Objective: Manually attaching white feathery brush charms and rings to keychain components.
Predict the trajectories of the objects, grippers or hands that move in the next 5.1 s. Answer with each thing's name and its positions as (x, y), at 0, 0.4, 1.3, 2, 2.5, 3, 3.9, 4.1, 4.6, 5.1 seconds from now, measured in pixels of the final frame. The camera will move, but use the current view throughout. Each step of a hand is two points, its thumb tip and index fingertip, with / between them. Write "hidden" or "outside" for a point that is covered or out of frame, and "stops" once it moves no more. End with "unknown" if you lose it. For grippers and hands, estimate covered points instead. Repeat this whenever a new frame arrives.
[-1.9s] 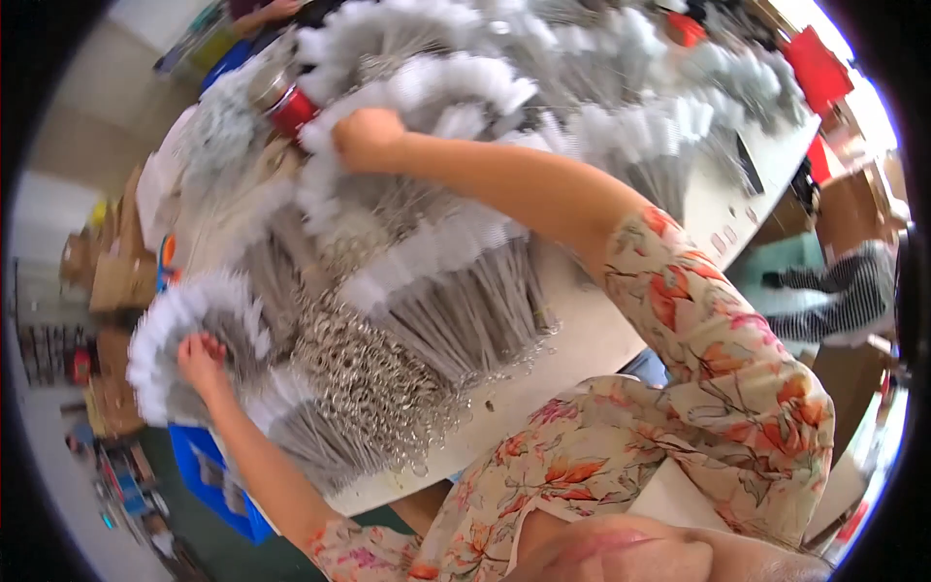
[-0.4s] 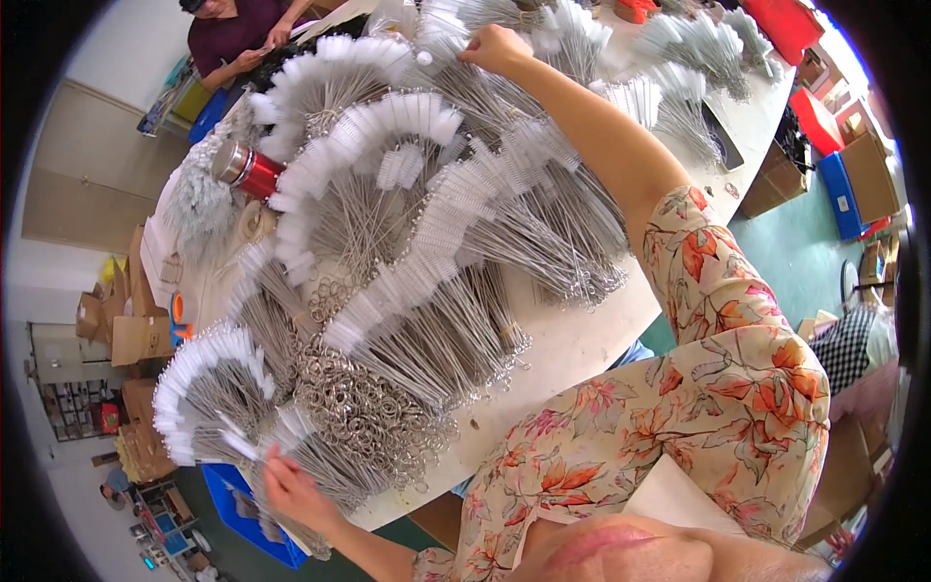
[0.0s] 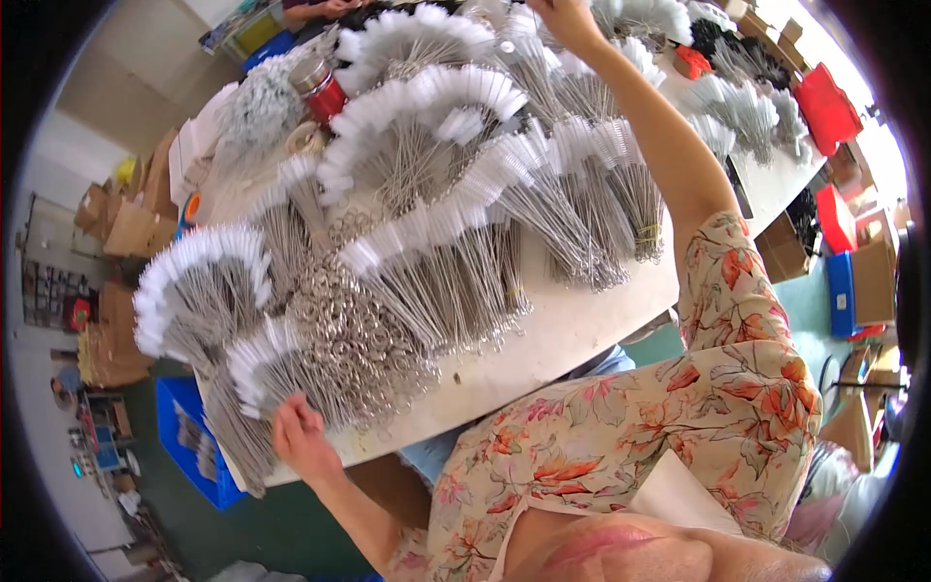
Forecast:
bunch of white wire brushes: (271, 396) (375, 260) (513, 351) (526, 332) (493, 352) (496, 348) (418, 407) (509, 336) (513, 345) (513, 345)
metal key ring: hidden hidden hidden (408, 363) (407, 371) (412, 399) (406, 402) (426, 366) hidden hidden
left hand: (282, 407)/(297, 397) (392, 296)/(393, 278) (494, 380)/(484, 365) (396, 361)/(396, 366) (391, 381)/(395, 375) (404, 398)/(405, 386) (402, 413)/(389, 391) (374, 381)/(365, 361) (293, 359)/(289, 360) (207, 402)/(206, 404)
right hand: (516, 9)/(523, 10) (373, 289)/(362, 284) (526, 346)/(527, 344) (453, 364)/(452, 360) (427, 399)/(420, 392) (438, 417)/(429, 413) (416, 407)/(414, 405) (445, 392)/(439, 390) (420, 252)/(435, 234) (493, 151)/(489, 161)

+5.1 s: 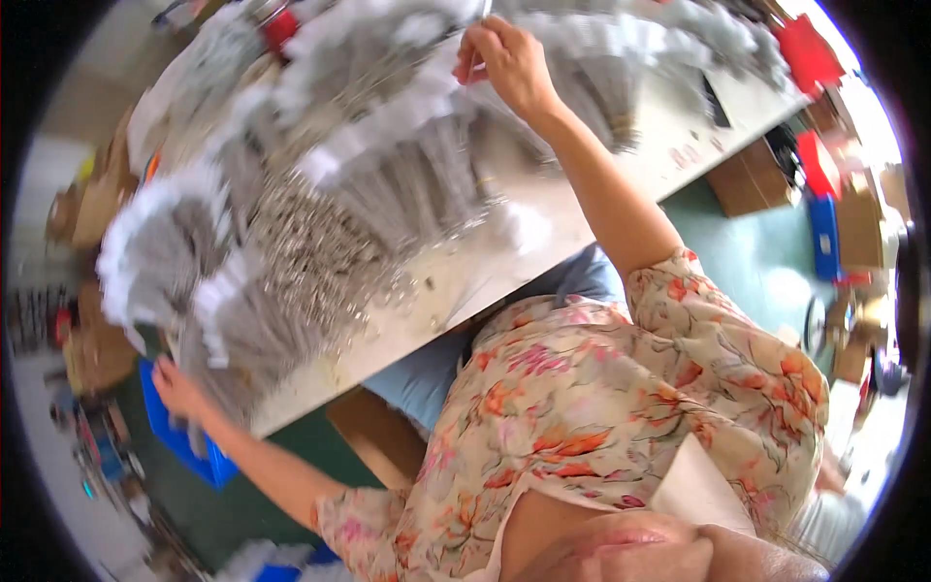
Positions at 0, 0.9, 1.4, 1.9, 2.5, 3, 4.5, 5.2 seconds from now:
bunch of white wire brushes: (502, 250) (502, 250) (502, 250) (502, 250) (502, 250) (502, 250) (504, 242) (413, 313)
metal key ring: hidden (426, 328) (426, 328) (426, 328) (426, 328) hidden (428, 311) (397, 317)
bunch of thin white wire brushes: (479, 22) hidden hidden hidden hidden (556, 52) (577, 195) (428, 323)
left hand: (172, 355)/(172, 358) (163, 388)/(160, 383) (178, 320)/(182, 306) (215, 302)/(225, 290) (237, 299)/(249, 286) (410, 230)/(418, 207) (430, 309)/(416, 312) (394, 322)/(391, 300)
right hand: (476, 39)/(472, 52) (678, 1)/(667, 2) (681, 56)/(687, 54) (659, 85)/(668, 89) (664, 65)/(672, 68) (550, 86)/(523, 92) (594, 200)/(594, 199) (433, 317)/(433, 320)

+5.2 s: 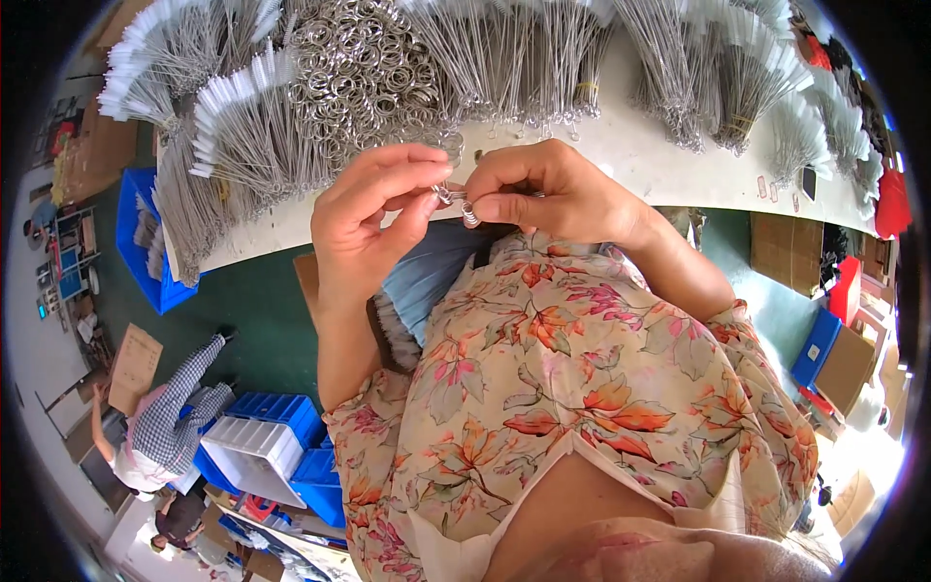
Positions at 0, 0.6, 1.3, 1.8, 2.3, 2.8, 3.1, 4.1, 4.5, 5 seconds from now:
bunch of white wire brushes: (448, 195) (460, 199) (442, 207) (385, 236) (315, 314) (372, 312) (414, 389) hidden hidden hidden
metal key ring: (441, 192) (445, 160) (418, 179) (356, 244) (256, 305) hidden hidden hidden hidden hidden
bunch of thin white wire brushes: (471, 215) (474, 207) (451, 216) (375, 259) (305, 335) (367, 318) (412, 391) hidden hidden hidden
left hand: (430, 198)/(441, 167) (421, 179)/(413, 124) (400, 166)/(409, 158) (325, 233)/(338, 219) (241, 315)/(249, 296) (400, 272)/(398, 271) (449, 345)/(446, 344) (181, 34)/(174, 36) outside outside
right hand: (482, 211)/(478, 214) (468, 160)/(457, 157) (466, 179)/(453, 175) (389, 235)/(376, 232) (334, 271)/(324, 261) (422, 223)/(426, 218) (424, 222)/(427, 218) outside outside outside

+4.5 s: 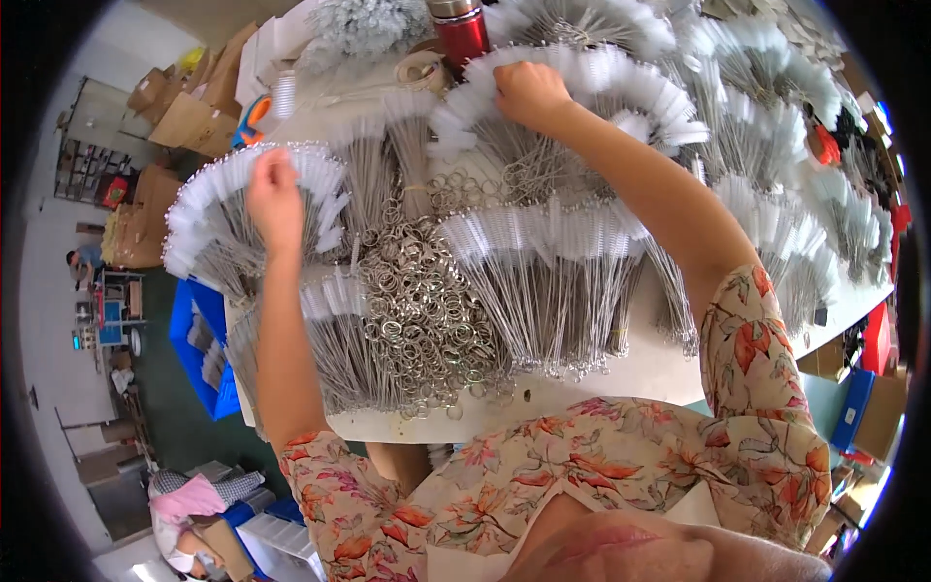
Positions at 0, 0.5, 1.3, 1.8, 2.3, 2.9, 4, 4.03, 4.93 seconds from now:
bunch of white wire brushes: (282, 116) (265, 187) (255, 329) (290, 393) (332, 378) (509, 235) (582, 384) (582, 385) (603, 341)
left hand: (288, 157)/(286, 156) (346, 170)/(345, 180) (275, 371)/(291, 363) (305, 433)/(317, 425) (343, 421)/(355, 416) (501, 324)/(501, 321) (559, 445)/(551, 441) (554, 438)/(546, 433) (465, 429)/(464, 417)
right hand: (498, 95)/(504, 89) (561, 97)/(566, 85) (705, 95)/(713, 94) (675, 52)/(670, 46) (686, 82)/(689, 75) (517, 410)/(494, 375) (561, 432)/(565, 439) (564, 430)/(568, 435) (498, 456)/(492, 453)

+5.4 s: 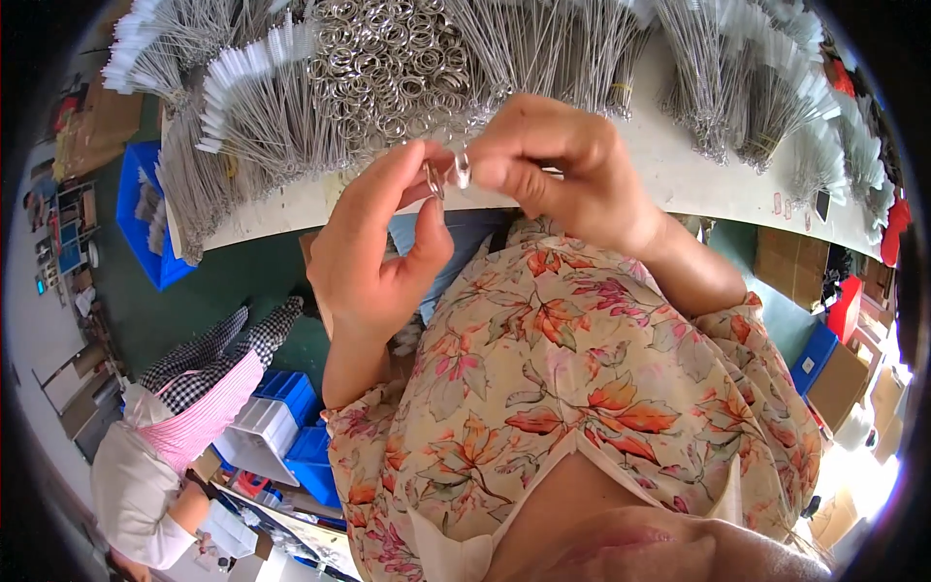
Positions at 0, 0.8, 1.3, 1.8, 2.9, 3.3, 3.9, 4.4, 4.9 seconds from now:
bunch of white wire brushes: (465, 170) (439, 169) (435, 167) (444, 169) (597, 161) stops
metal key ring: (432, 180) (429, 162) (426, 157) (427, 151) hidden hidden (489, 195) hidden hidden
left hand: (439, 193)/(416, 137) (428, 181)/(414, 127) (423, 173)/(407, 120) (423, 160)/(407, 108) (198, 86)/(199, 87) (198, 152)/(194, 163) (162, 190)/(161, 187) (195, 159)/(201, 149) (503, 65)/(496, 40)
right hand: (478, 196)/(463, 176) (461, 178)/(454, 181) (456, 160)/(449, 156) (465, 166)/(459, 165) outside (731, 48)/(730, 48) (874, 144)/(864, 133) (801, 126)/(799, 122) (774, 9)/outside

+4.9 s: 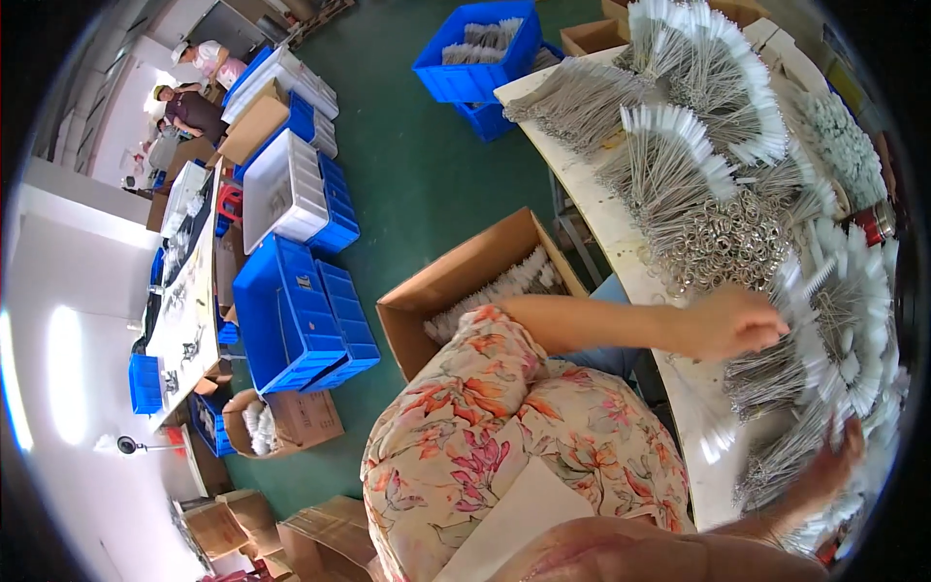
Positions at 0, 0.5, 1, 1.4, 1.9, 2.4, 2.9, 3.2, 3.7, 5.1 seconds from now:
bunch of white wire brushes: (707, 425) (707, 425) (707, 425) (707, 425) (707, 425) (687, 361) (717, 355) (706, 381) (716, 352) (786, 325)
metal key ring: hidden hidden hidden hidden (649, 329) (675, 350) (722, 347) (717, 345) (711, 330) (768, 310)
bunch of thin white wire brushes: (797, 291) (746, 355) (714, 403) (687, 436) (711, 465) (690, 380) (741, 368) (729, 391) (735, 365) (809, 343)
left hand: (766, 336)/(776, 326) (756, 349)/(759, 338) (745, 391)/(782, 348) (686, 373)/(694, 356) (661, 339)/(659, 335) (693, 347)/(714, 347) (733, 355)/(760, 341) (734, 344)/(763, 340) (746, 334)/(750, 334) (705, 286)/(733, 340)
right hand: (851, 446)/(854, 420) (778, 342)/(762, 326) (733, 367)/(726, 361) (698, 438)/(691, 439) (667, 407)/(670, 402) (693, 389)/(693, 382) (754, 375)/(746, 366) (743, 376)/(736, 370) (746, 375)/(740, 364) (770, 347)/(773, 343)

